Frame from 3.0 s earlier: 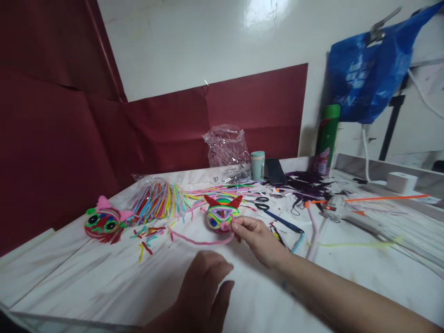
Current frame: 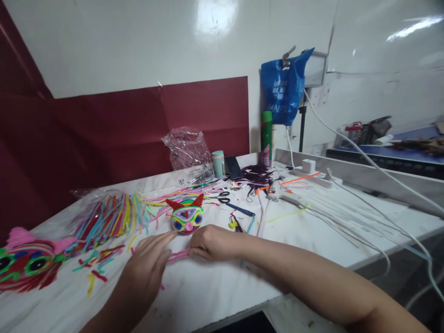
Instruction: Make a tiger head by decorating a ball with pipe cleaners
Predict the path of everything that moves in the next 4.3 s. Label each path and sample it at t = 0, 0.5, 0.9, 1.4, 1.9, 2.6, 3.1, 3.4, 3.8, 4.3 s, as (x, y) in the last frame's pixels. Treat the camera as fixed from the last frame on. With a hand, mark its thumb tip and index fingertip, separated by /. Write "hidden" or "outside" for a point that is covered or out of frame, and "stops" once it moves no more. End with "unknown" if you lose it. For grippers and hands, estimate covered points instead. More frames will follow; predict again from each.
pink pipe cleaner: (178, 255) (189, 233) (187, 235) (185, 231) (180, 231) (183, 236) (183, 230) (176, 230) (181, 230) (198, 199)
pink pipe cleaner offcut: hidden hidden hidden hidden hidden hidden (175, 269) (171, 257) (177, 261) (150, 234)
black-handled scissors: (221, 197) (221, 197) (221, 197) (224, 192) (200, 240) (183, 257) (233, 195) (235, 201) stops
left hand: (168, 253)/(174, 239) (192, 230)/(199, 234) (188, 232)/(190, 242) (186, 229)/(187, 239) (179, 227)/(182, 238) (182, 237)/(188, 248) (186, 228)/(185, 238) (179, 223)/(178, 232) (187, 228)/(185, 238) (155, 238)/(154, 246)
right hand: (190, 254)/(198, 258) (212, 189)/(215, 198) unknown

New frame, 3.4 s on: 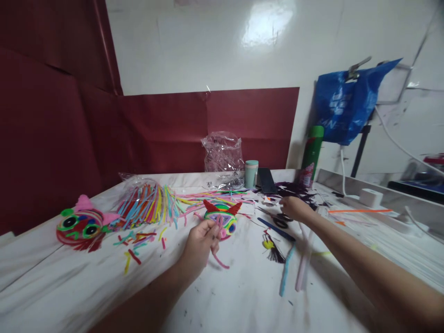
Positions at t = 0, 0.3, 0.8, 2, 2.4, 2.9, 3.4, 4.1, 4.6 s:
pink pipe cleaner: (216, 231) (223, 233) (243, 205) (232, 249) (232, 235) stops
pink pipe cleaner offcut: (219, 260) (224, 267) (190, 228) (181, 236) stops
left hand: (222, 225)/(217, 234) (229, 232)/(224, 242) (191, 233)/(189, 240) (234, 233)/(237, 243) (233, 242)/(232, 248) (230, 236)/(229, 243) (232, 239)/(230, 242) (229, 236)/(228, 239) (231, 238)/(229, 243)
right hand: (273, 204)/(272, 206) (225, 232)/(228, 240) (257, 196)/(256, 204) (240, 229)/(240, 235) (234, 230)/(233, 236) (234, 234)/(230, 240) stops

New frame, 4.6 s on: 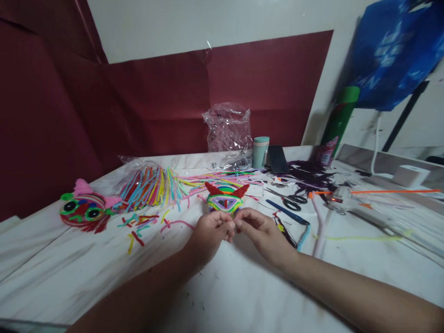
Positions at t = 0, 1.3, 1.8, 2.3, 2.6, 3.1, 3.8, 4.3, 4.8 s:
right hand: (235, 219)/(236, 225) (240, 231)/(239, 238) (233, 222)/(234, 227) (234, 223)/(235, 229) (235, 224)/(236, 230) (237, 222)/(240, 230) (235, 221)/(240, 228) (234, 223)/(235, 227) (237, 218)/(238, 222)

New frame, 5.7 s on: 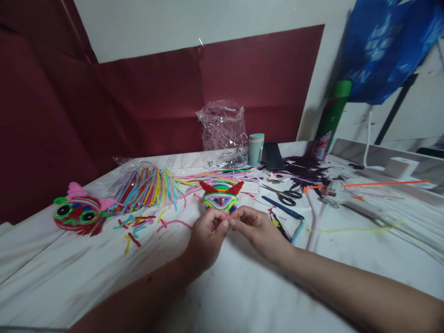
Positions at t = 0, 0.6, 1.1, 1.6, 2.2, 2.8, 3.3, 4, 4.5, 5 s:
left hand: (226, 220)/(226, 225) (226, 227)/(228, 235) (226, 221)/(227, 227) (228, 231)/(230, 240) (226, 221)/(227, 227) (225, 223)/(226, 229) (225, 223)/(225, 232) (227, 226)/(227, 234) (226, 221)/(226, 226) (228, 230)/(229, 239)
right hand: (228, 219)/(230, 222) (235, 228)/(233, 231) (231, 214)/(234, 222) (237, 230)/(235, 238) (231, 218)/(232, 225) (228, 221)/(229, 226) (234, 222)/(233, 229) (236, 226)/(233, 232) (229, 218)/(229, 223) (234, 229)/(234, 237)

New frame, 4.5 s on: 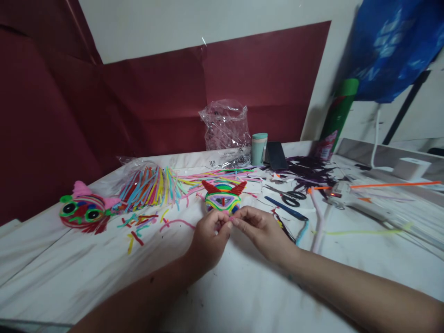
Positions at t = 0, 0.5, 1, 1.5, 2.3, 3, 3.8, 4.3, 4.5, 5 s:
left hand: (229, 221)/(229, 226) (230, 230)/(232, 239) (229, 220)/(230, 227) (228, 226)/(231, 235) (229, 230)/(232, 238) (227, 221)/(228, 229) (227, 221)/(228, 226) (226, 220)/(227, 226) (228, 219)/(229, 224) (230, 217)/(229, 221)
right hand: (231, 218)/(232, 223) (237, 230)/(237, 237) (231, 218)/(235, 225) (236, 225)/(235, 231) (238, 231)/(235, 237) (236, 221)/(237, 230) (237, 219)/(237, 225) (232, 221)/(233, 227) (230, 220)/(234, 227) (234, 215)/(237, 222)

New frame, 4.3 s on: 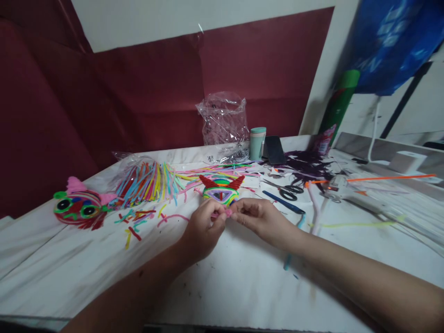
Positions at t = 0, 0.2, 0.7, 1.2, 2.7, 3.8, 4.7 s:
right hand: (228, 216)/(230, 221) (227, 214)/(231, 221) (231, 210)/(234, 217) (234, 222)/(234, 229) (232, 216)/(233, 224) (230, 212)/(227, 217) (280, 149)/(278, 153)

